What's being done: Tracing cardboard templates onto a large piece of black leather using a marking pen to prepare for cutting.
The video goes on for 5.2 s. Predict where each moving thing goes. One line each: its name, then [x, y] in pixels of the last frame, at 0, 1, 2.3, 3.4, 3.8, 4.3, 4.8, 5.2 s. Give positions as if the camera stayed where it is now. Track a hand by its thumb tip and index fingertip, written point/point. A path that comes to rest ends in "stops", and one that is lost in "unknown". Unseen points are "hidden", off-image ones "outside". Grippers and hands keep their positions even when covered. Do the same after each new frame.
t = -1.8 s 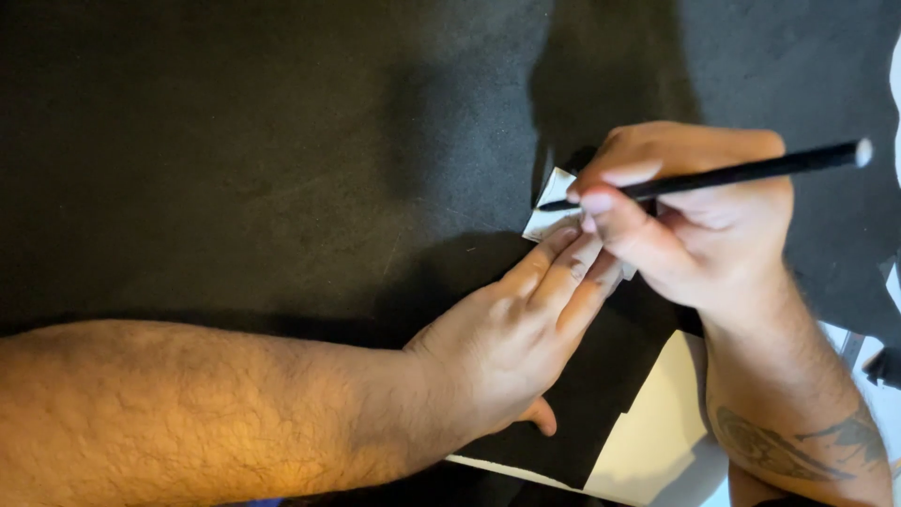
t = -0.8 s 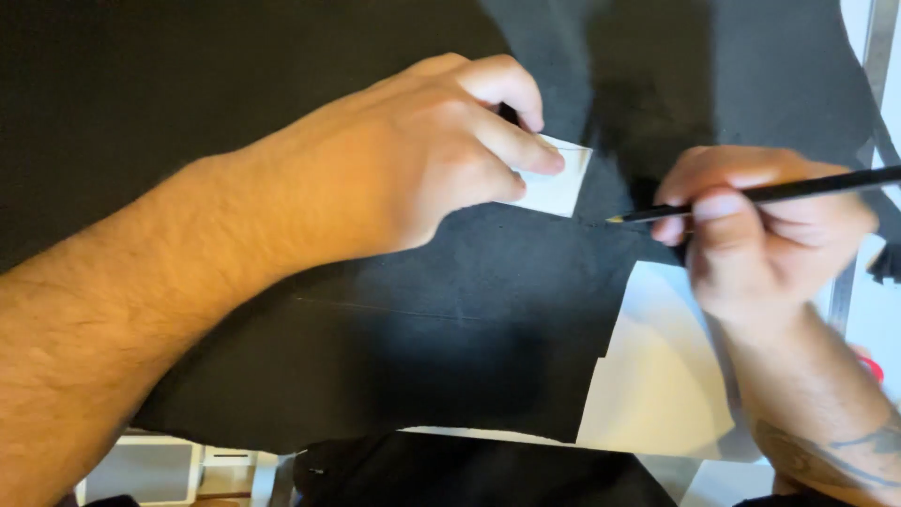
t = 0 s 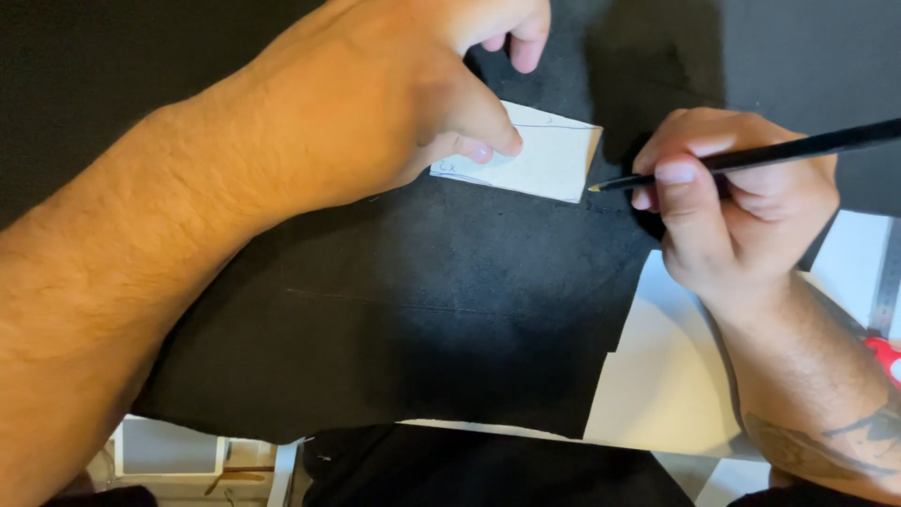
black marking pen: [753, 156] [741, 195] [551, 263] [534, 268] [595, 252] [559, 197] [832, 163] outside
small white rectangular cardboard template: [518, 149] [517, 149] [499, 149] [506, 152] [507, 157] [485, 159] [516, 161] [575, 153]
left hand: [484, 156]/[501, 72] [522, 159]/[503, 74] [478, 160]/[463, 103] [499, 158]/[475, 163] [502, 153]/[458, 136] [486, 142]/[453, 119] [493, 146]/[454, 146] [531, 112]/[489, 141]
right hand: [675, 154]/[656, 172] [620, 195]/[622, 201] [475, 231]/[481, 222] [458, 239]/[467, 227] [485, 222]/[491, 202] [453, 196]/[465, 173] [810, 184]/[807, 147] [809, 180]/[801, 161]

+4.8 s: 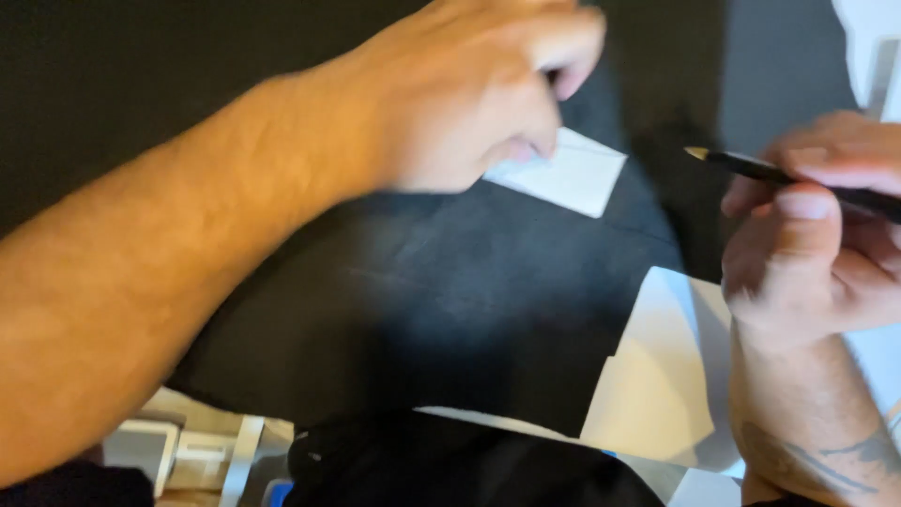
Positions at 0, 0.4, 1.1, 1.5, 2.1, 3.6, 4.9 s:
black marking pen: [809, 183] [854, 240] [804, 209] [803, 206] [832, 206] [830, 189] [824, 188]
small white rectangular cardboard template: [556, 168] [608, 164] [421, 89] [418, 94] [419, 113] [606, 81] [596, 90]
left hand: [536, 153]/[505, 150] [577, 127]/[538, 147] [385, 121]/[415, 80] [377, 116]/[404, 54] [372, 151]/[411, 80] [551, 92]/[576, 65] [543, 105]/[556, 49]
right hand: [796, 196]/[790, 173] [786, 203]/[777, 190] [766, 177]/[763, 176] [766, 178]/[767, 173] [772, 164]/[764, 162] [762, 156]/[755, 154] [753, 155]/[750, 154]

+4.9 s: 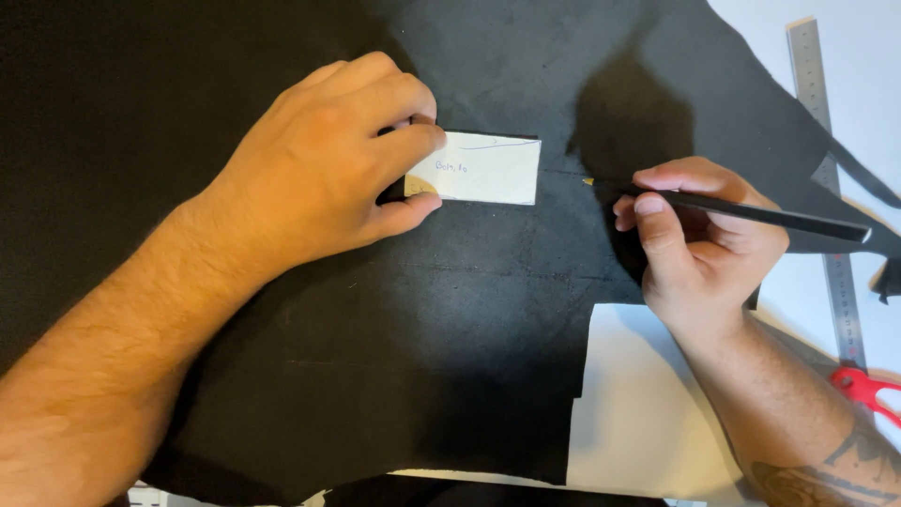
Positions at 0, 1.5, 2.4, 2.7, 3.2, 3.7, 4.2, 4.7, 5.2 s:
black marking pen: [726, 208] [635, 248] [608, 244] [608, 243] [605, 244] [676, 237] [642, 208] [636, 200] [623, 225]
left hand: [434, 189]/[417, 151] [423, 185]/[423, 171] [417, 183]/[420, 174] [419, 177]/[412, 169] [407, 168]/[410, 170] [407, 171]/[396, 183] [391, 179]/[440, 191] [396, 180]/[449, 191] [376, 176]/[447, 197]
right hand: [650, 187]/[649, 186] [602, 219]/[568, 187] [580, 222]/[547, 192] [579, 224]/[547, 191] [577, 225]/[549, 196] [620, 229]/[593, 197] [582, 195]/[577, 211] [571, 192]/[566, 210] [552, 228]/[551, 214]

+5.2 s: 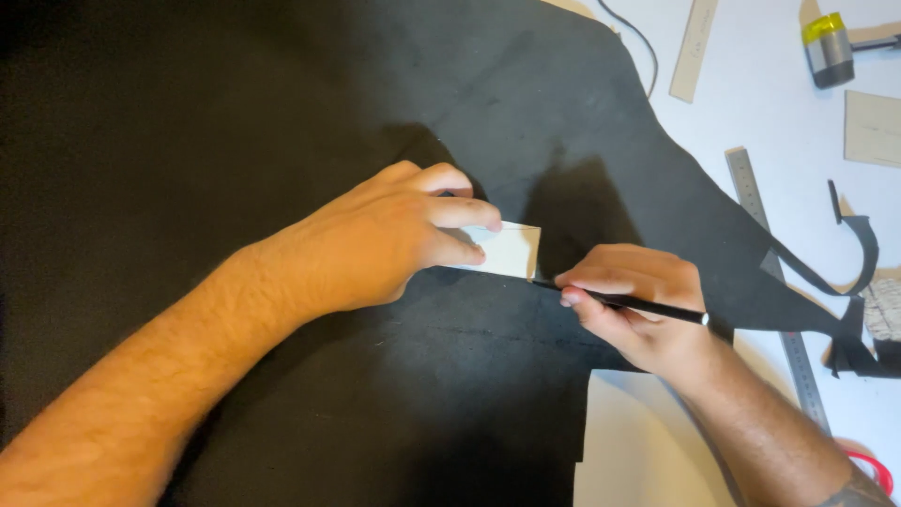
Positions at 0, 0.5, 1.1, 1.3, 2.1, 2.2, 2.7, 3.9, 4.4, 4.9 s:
black marking pen: [619, 300] [577, 309] [506, 303] [506, 305] [644, 269] [633, 274] [619, 282] [608, 204] [608, 197] [601, 223]
small white rectangular cardboard template: [489, 246] [480, 252] [470, 247] [473, 250] [499, 249] stops
left hand: [412, 251]/[471, 272] [436, 246]/[466, 271] [440, 256]/[422, 272] [440, 255]/[426, 272] [477, 250]/[460, 268] [483, 247]/[476, 262] [500, 260]/[504, 261] [511, 276]/[516, 269] [514, 277]/[514, 269] [519, 278]/[512, 271]
right hand: [563, 301]/[560, 289] [517, 304]/[515, 291] [465, 302]/[457, 291] [466, 302]/[459, 293] [584, 269]/[581, 281] [575, 273]/[574, 284] [565, 278]/[561, 283] [556, 223]/[561, 223] [557, 217]/[564, 216] [559, 234]/[563, 226]

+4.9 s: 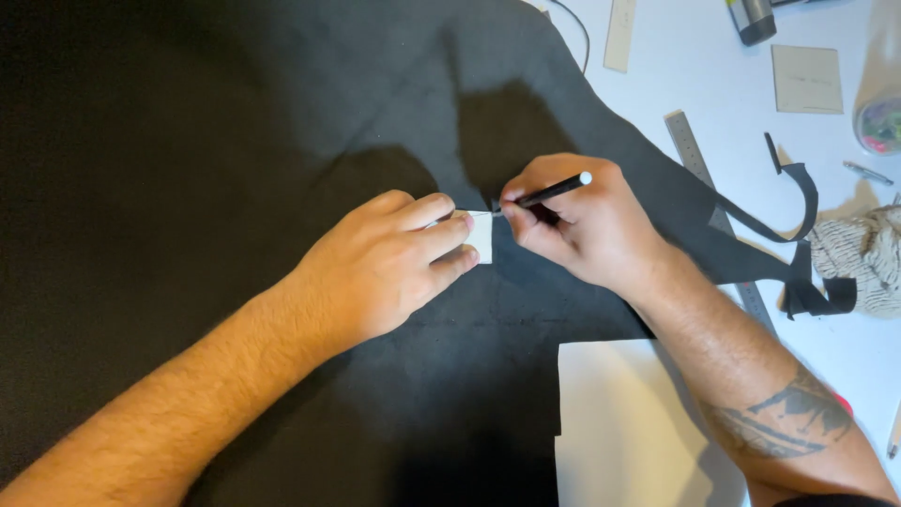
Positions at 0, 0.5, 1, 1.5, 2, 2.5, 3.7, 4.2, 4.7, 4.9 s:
black marking pen: [542, 196] [542, 192] [543, 202] [553, 216] [512, 207] [486, 200] [458, 196] [462, 177] [459, 181] [452, 186]
small white rectangular cardboard template: [455, 235] [455, 235] [457, 236] [437, 236] stops
left hand: [471, 259]/[465, 254] [473, 261]/[463, 253] [468, 264]/[466, 254] [475, 321]/[468, 248] [493, 341]/[469, 239] [494, 344]/[467, 247] [493, 348]/[469, 256] [495, 347]/[468, 252] [498, 344]/[472, 252] [501, 341]/[472, 254]
right hand: [503, 211]/[508, 203] [503, 206]/[507, 200] [499, 213]/[500, 202] [498, 219]/[502, 215] [461, 216]/[459, 211] [437, 210]/[435, 213] [412, 200]/[408, 210] [416, 188]/[415, 191] [410, 190]/[412, 196] [403, 195]/[405, 200]

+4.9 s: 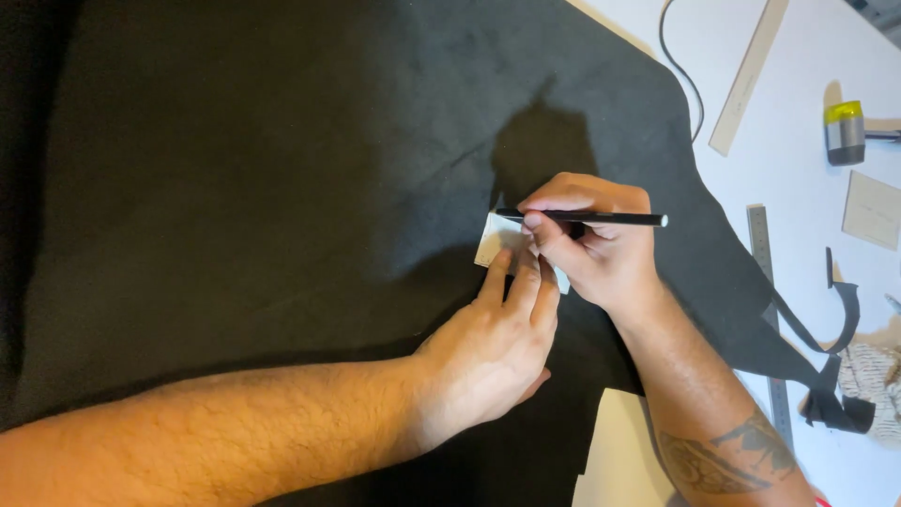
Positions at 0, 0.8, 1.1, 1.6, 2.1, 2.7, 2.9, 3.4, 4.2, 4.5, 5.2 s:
black marking pen: [580, 215] [583, 187] [566, 186] [544, 200] [542, 208] [658, 181] [713, 223] [667, 294] [559, 309] [559, 308] [774, 325]
left hand: [551, 369]/[550, 279] [551, 368]/[557, 268] [552, 370]/[554, 273] [554, 393]/[551, 282] [547, 409]/[545, 283] [554, 390]/[555, 261] [532, 290]/[510, 286] [508, 253]/[515, 268] [496, 248]/[482, 272] [497, 248]/[490, 269] [504, 269]/[492, 259]
right hand: [531, 209]/[525, 214] [534, 186]/[531, 206] [518, 187]/[516, 202] [498, 209]/[504, 224] [491, 223]/[496, 239] [589, 183]/[585, 192] [643, 216]/[641, 222] [612, 281]/[609, 296] [510, 301]/[504, 284] [506, 298]/[501, 285] [722, 337]/[703, 342]

